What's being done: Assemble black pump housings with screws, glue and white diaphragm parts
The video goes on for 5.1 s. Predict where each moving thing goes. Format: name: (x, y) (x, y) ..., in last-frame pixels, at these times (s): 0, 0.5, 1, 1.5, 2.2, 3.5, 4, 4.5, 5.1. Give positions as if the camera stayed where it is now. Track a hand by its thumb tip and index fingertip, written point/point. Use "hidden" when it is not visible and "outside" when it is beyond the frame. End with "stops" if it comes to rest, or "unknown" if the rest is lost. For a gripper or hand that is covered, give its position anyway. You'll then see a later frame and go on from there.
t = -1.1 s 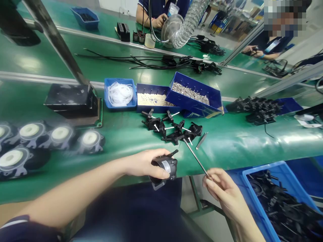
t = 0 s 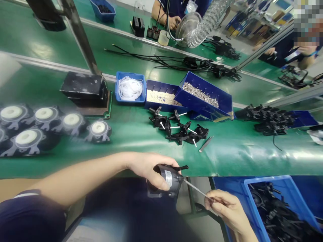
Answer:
black pump housing with label: (166, 181) (164, 182) (162, 174) (161, 166) (167, 182) (166, 191) (167, 191) (167, 191) (171, 181)
red-handled screwdriver: (204, 194) (209, 191) (212, 195) (225, 196) hidden (201, 195) (201, 196) (198, 199) (221, 184)
left hand: (168, 195)/(180, 178) (168, 180)/(180, 178) unknown
right hand: (211, 201)/(204, 196) (211, 198)/(210, 193) (224, 207)/(216, 197) (242, 216)/(226, 196) unknown

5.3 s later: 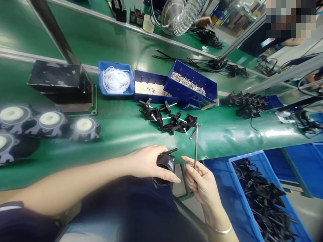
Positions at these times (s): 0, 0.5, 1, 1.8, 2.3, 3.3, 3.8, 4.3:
black pump housing with label: (165, 167) (164, 164) (164, 163) (164, 159) (164, 160) hidden hidden hidden
red-handled screwdriver: (196, 156) (180, 146) (175, 143) (174, 139) (174, 134) (214, 121) stops
left hand: (182, 184)/(168, 162) (180, 177)/(165, 158) (180, 181)/(166, 158) (180, 170)/(166, 153) (179, 171)/(168, 153) unknown
right hand: (187, 167)/(182, 158) (174, 158)/(170, 157) (172, 159)/(171, 159) (174, 154)/(170, 152) (176, 155)/(172, 148) (204, 136)/(212, 128) (239, 139)/(234, 135) unknown

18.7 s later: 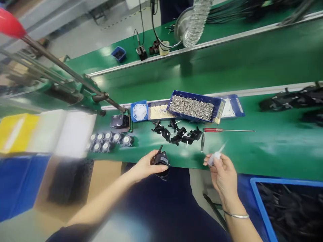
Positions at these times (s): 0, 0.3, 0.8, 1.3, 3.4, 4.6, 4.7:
black pump housing with label: (161, 163) (154, 160) (159, 165) (171, 166) (179, 155) stops
small white glue bottle: (215, 157) (202, 162) (202, 165) (208, 163) (205, 159) stops
left hand: (166, 168)/(164, 157) (157, 161)/(159, 155) (162, 167)/(166, 158) (174, 167)/(177, 160) (185, 152)/(175, 154) (186, 149)/(176, 153) (186, 149)/(175, 153)
right hand: (213, 159)/(214, 155) (201, 163)/(204, 161) (204, 168)/(206, 165) (212, 164)/(210, 161) (203, 158)/(202, 158) stops

